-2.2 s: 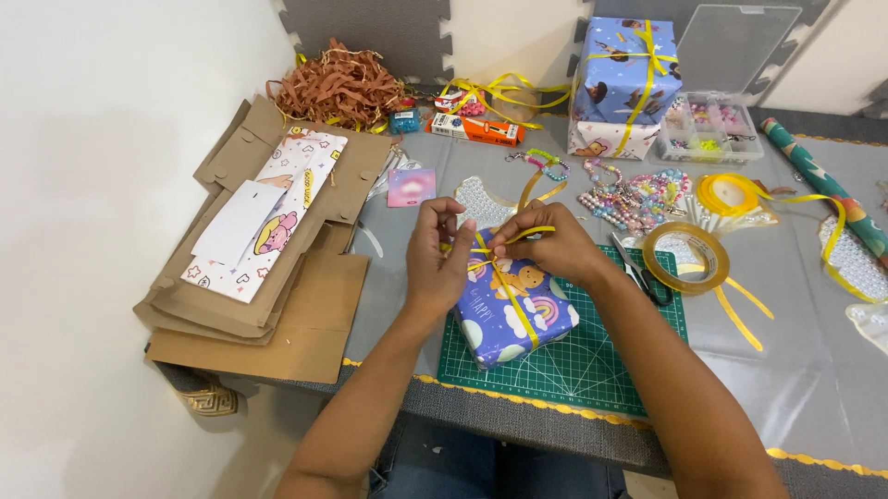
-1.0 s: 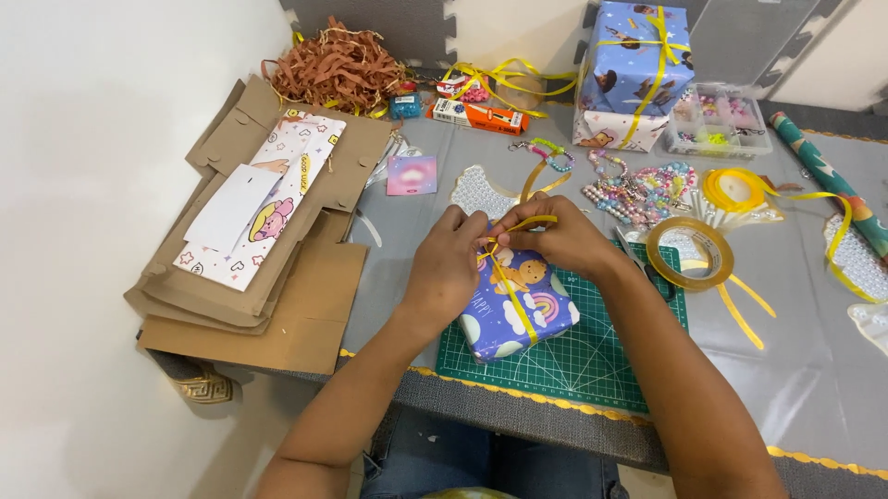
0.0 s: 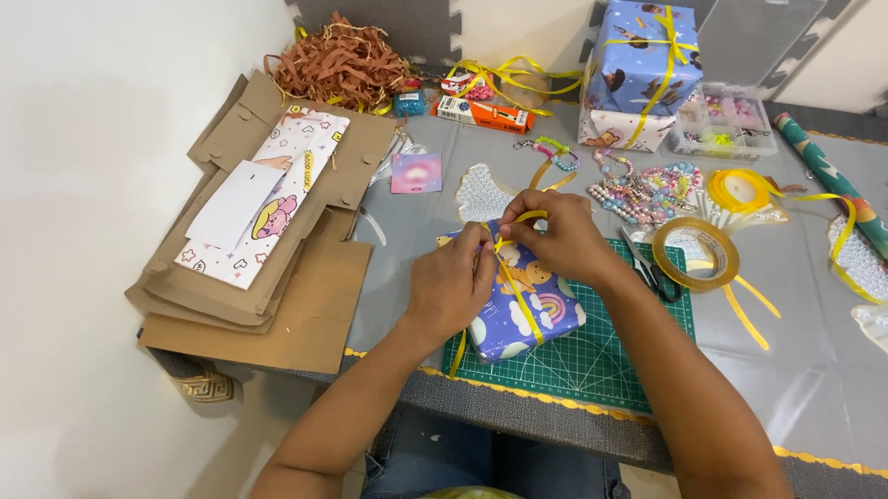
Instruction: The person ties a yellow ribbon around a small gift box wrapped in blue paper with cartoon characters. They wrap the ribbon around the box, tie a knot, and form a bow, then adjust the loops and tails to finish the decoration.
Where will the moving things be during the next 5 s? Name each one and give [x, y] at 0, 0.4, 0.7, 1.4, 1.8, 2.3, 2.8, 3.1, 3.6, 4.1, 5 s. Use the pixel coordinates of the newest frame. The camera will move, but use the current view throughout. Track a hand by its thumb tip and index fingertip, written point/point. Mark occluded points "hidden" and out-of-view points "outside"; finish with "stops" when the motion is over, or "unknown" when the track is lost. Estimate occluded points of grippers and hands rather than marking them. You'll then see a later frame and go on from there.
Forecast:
right hand: [508, 230]/[500, 222] [512, 227]/[505, 222] [506, 229]/[507, 224] [504, 239]/[499, 237] [514, 255]/[507, 253] [538, 239]/[533, 230] [514, 247]/[509, 245] [505, 262]/[505, 253] [530, 260]/[535, 253] [513, 247]/[507, 237] [515, 254]/[517, 249]

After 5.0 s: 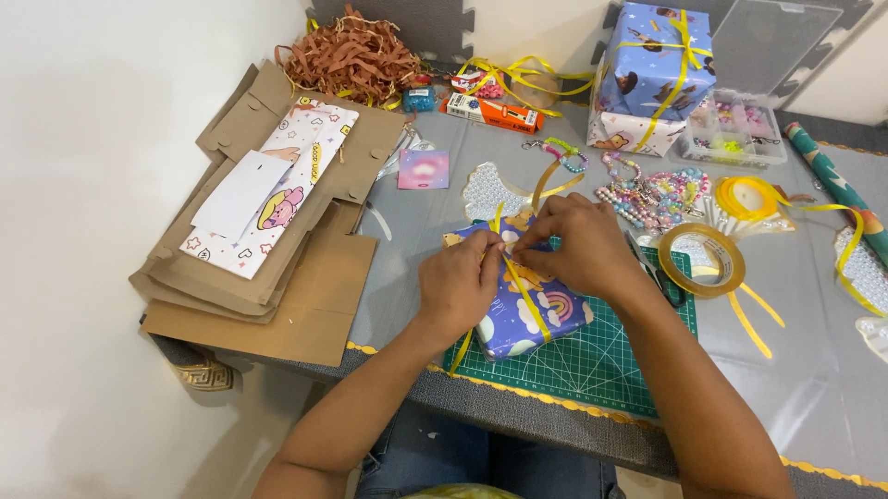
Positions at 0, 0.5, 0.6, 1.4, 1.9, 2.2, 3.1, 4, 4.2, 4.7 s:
right hand: [520, 253]/[523, 248] [513, 251]/[515, 243] [511, 251]/[516, 245] [508, 249]/[518, 250] [509, 250]/[518, 247] [510, 253]/[521, 252] [521, 273]/[512, 270] [551, 266]/[546, 262] [559, 265]/[540, 261] [545, 236]/[542, 225]

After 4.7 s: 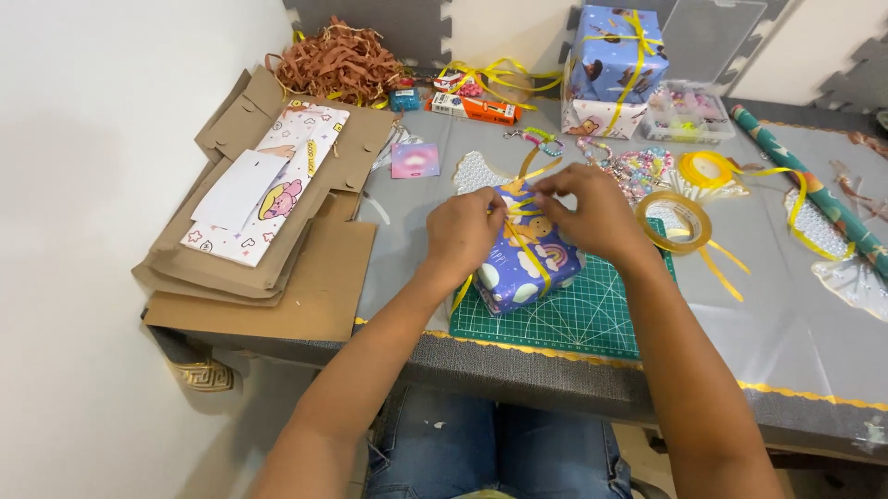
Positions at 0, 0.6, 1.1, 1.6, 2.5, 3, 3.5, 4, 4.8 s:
right hand: [539, 201]/[535, 191] [550, 215]/[545, 217] [555, 214]/[547, 216] [555, 221]/[544, 222] [531, 217]/[536, 212] [533, 172]/[534, 167] [524, 213]/[526, 210] [525, 221]/[514, 211] [514, 194]/[509, 187]

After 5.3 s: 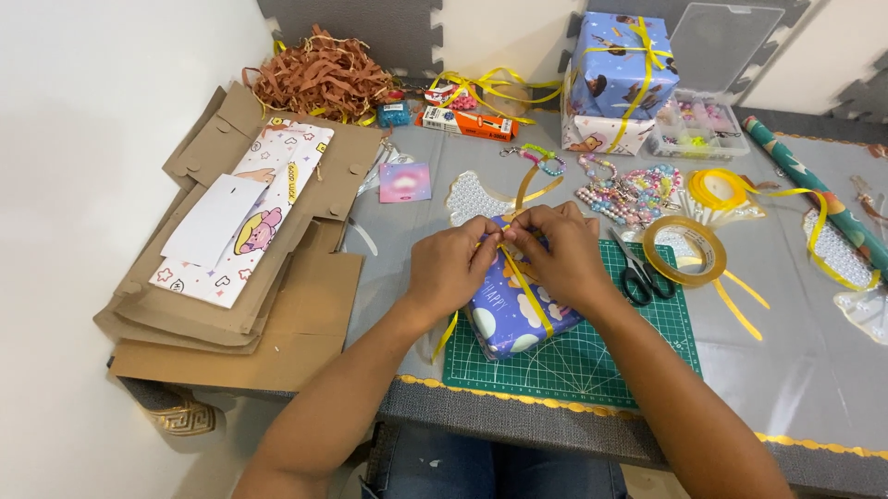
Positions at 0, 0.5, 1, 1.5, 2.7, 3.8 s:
left hand: [494, 238]/[496, 239] [489, 242]/[487, 229] [485, 236]/[482, 227] [452, 244]/[454, 258] [514, 244]/[516, 225] [523, 245]/[510, 231]

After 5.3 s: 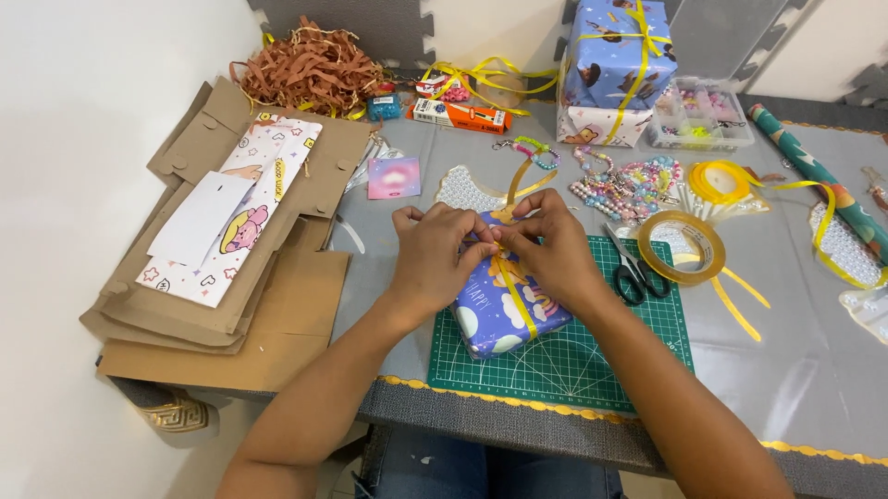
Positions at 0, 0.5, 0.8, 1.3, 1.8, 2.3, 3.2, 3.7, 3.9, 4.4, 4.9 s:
right hand: [499, 233]/[511, 222] [502, 248]/[498, 238] [497, 257]/[496, 240] [505, 246]/[502, 239] [504, 261]/[497, 248] [506, 258]/[498, 241] [491, 251]/[498, 254] [512, 254]/[518, 259] [516, 256]/[521, 263] [534, 260]/[533, 258] [526, 266]/[525, 257]

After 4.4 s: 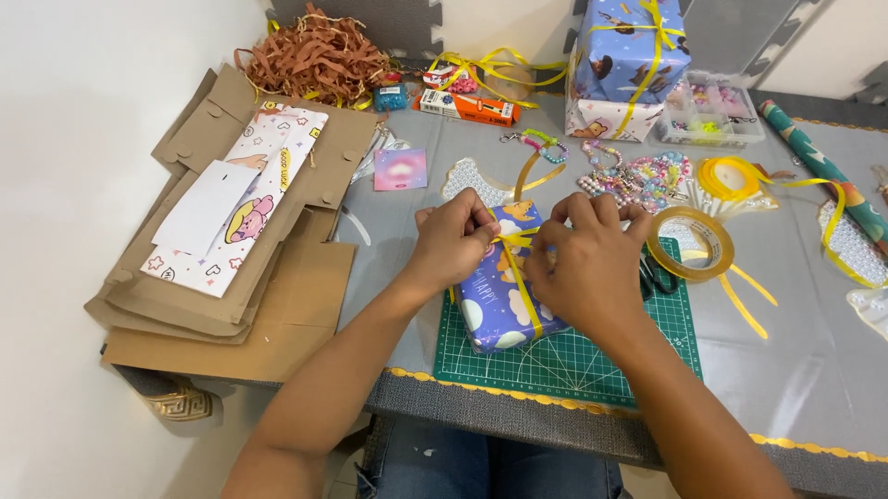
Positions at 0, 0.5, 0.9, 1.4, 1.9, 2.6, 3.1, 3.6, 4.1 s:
left hand: [494, 231]/[489, 227] [495, 231]/[489, 228] [496, 231]/[490, 229] [495, 233]/[489, 231] [478, 225]/[488, 193] [492, 232]/[494, 227] stops
right hand: [545, 252]/[543, 250] [537, 257]/[536, 248] [535, 243]/[531, 242] [540, 254]/[536, 254] [535, 257]/[536, 254] [539, 255]/[535, 256] [528, 246]/[525, 249] [533, 247]/[526, 226] [541, 262]/[532, 232]

